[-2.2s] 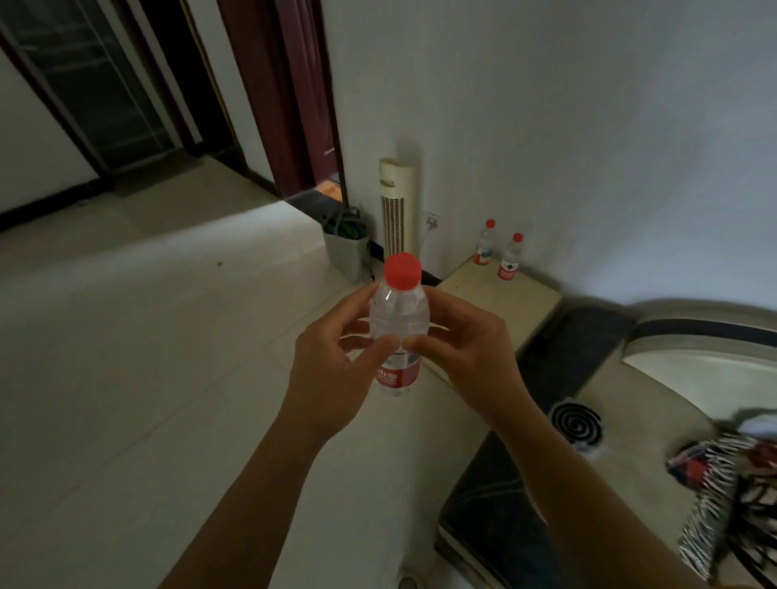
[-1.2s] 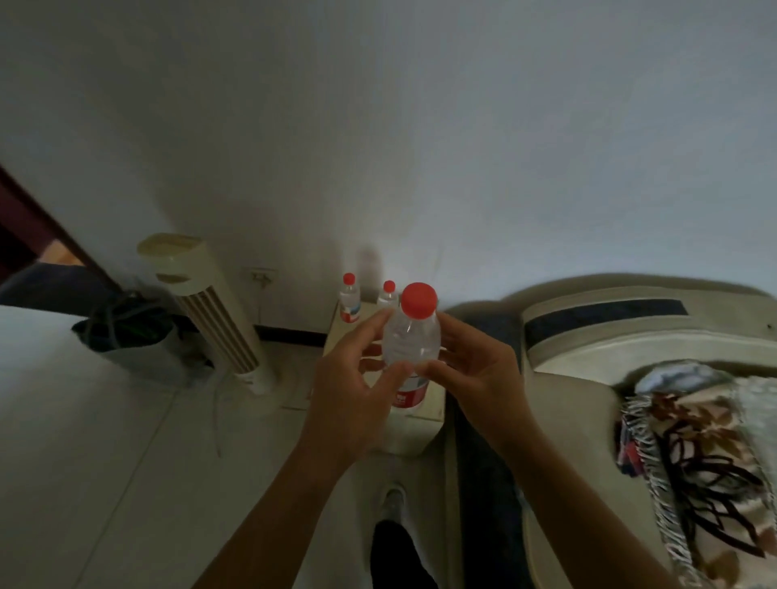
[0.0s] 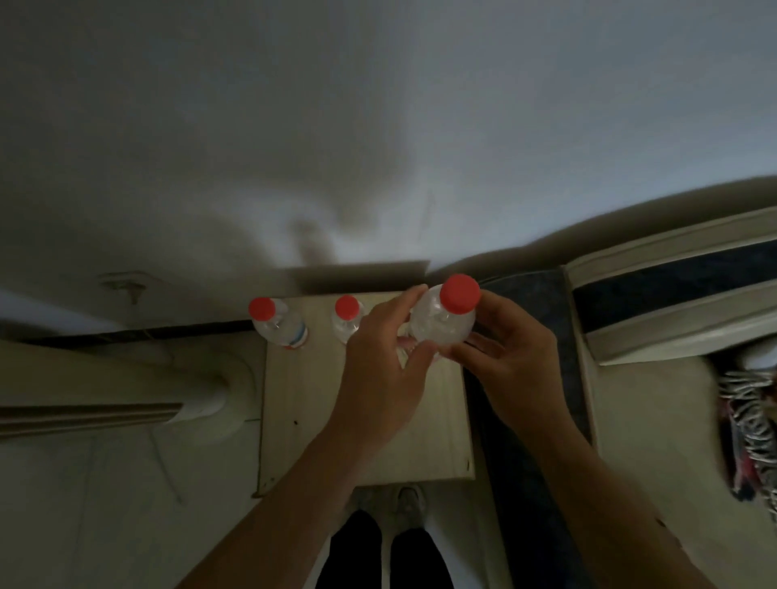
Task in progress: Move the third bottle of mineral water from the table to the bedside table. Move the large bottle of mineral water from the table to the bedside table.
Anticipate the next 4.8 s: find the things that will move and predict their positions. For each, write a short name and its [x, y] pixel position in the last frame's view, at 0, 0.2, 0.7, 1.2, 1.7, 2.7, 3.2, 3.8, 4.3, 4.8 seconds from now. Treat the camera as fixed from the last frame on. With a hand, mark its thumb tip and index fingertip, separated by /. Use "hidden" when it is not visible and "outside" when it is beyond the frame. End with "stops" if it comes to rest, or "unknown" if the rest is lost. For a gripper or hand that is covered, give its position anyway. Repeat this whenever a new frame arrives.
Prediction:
small red-capped water bottle: [442, 316] [431, 317] [420, 311] [420, 313] [422, 317] [422, 317] [422, 317] hidden hidden hidden
left hand: [436, 338]/[422, 282] [427, 337]/[415, 292] [415, 327]/[404, 289] [417, 327]/[405, 293] [435, 290]/[403, 241] unknown
right hand: [443, 342]/[457, 289] [428, 340]/[443, 298] [414, 331]/[429, 294] [415, 333]/[431, 299] [442, 300]/[468, 254] unknown

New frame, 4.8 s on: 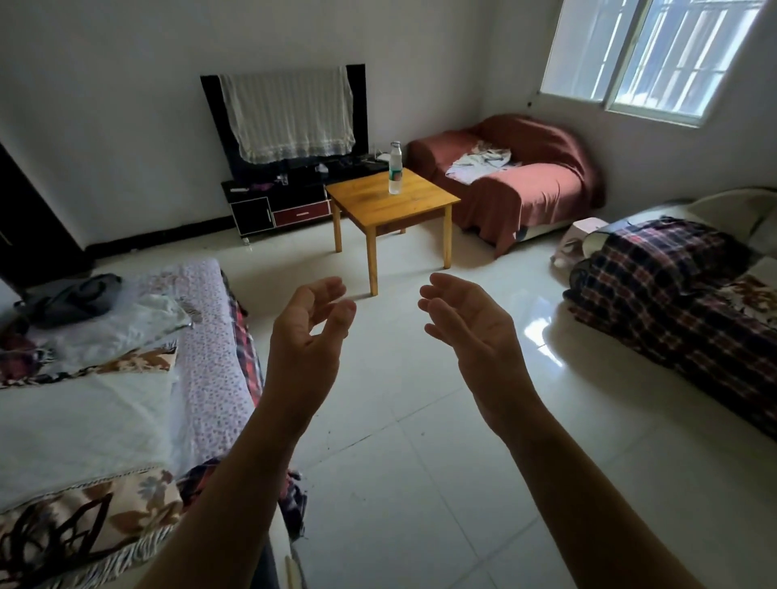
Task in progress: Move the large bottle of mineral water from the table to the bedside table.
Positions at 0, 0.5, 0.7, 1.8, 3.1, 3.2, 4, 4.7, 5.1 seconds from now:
left hand: [349, 302]/[343, 281] [385, 211]/[381, 202] [362, 184]/[361, 174] [340, 112]/[339, 115] [314, 88]/[314, 89] [315, 90]/[316, 90] [330, 86]/[334, 87] [369, 91]/[374, 94] [384, 110]/[388, 111]
right hand: [431, 300]/[432, 279] [444, 209]/[442, 202] [415, 172]/[419, 167] [367, 113]/[368, 112] [334, 87]/[336, 89] [335, 89]/[337, 90] [345, 87]/[351, 88] [384, 95]/[390, 94] [390, 107]/[397, 107]

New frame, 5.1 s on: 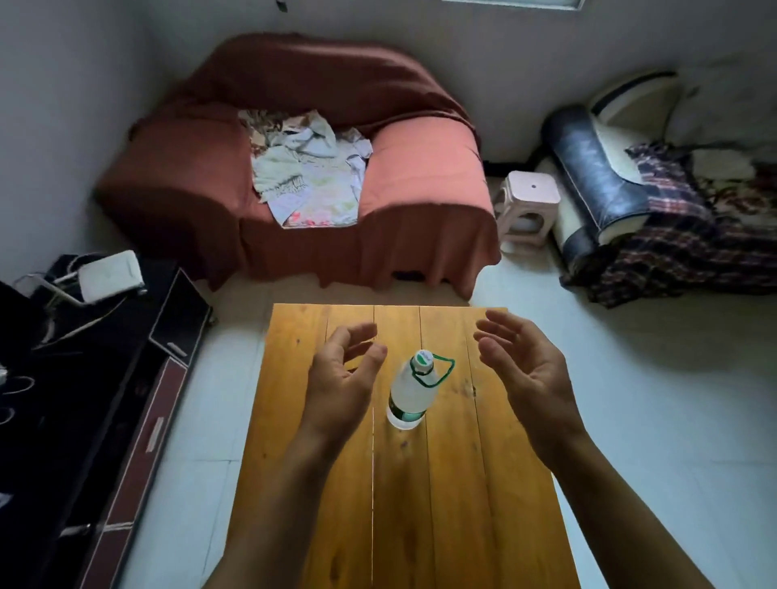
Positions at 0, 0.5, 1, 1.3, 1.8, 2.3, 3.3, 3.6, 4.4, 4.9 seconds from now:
large water bottle with green label and handle: [413, 392] [413, 392] [414, 387] [414, 386] [418, 390] [442, 370] outside outside hidden hidden
left hand: [378, 341]/[376, 322] [402, 375]/[394, 351] [420, 401]/[403, 357] [420, 397]/[401, 360] [426, 394]/[406, 366] [452, 378]/[428, 346] outside outside unknown
right hand: [481, 340]/[486, 309] [450, 383]/[465, 345] [415, 399]/[427, 363] [412, 395]/[424, 364] [415, 398]/[427, 368] [444, 379]/[455, 341] outside unknown

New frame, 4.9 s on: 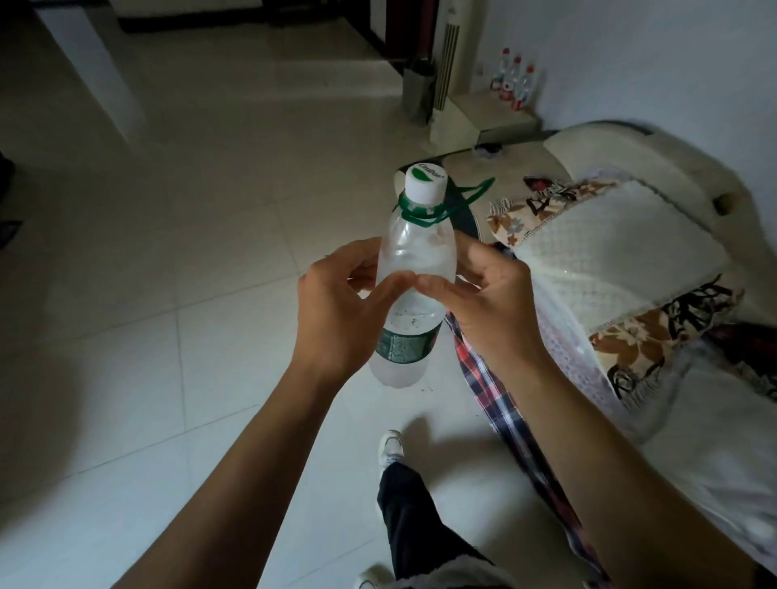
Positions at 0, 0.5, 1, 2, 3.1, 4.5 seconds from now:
large water bottle with green label and handle: [414, 281] [392, 115] [351, 48] outside outside [505, 23]
left hand: [409, 267]/[397, 240] [387, 107]/[378, 95] [344, 37]/[342, 28] outside outside [501, 22]/[507, 19]
right hand: [416, 276]/[430, 229] [393, 115]/[404, 89] [353, 50]/[362, 35] outside outside [500, 26]/[514, 25]

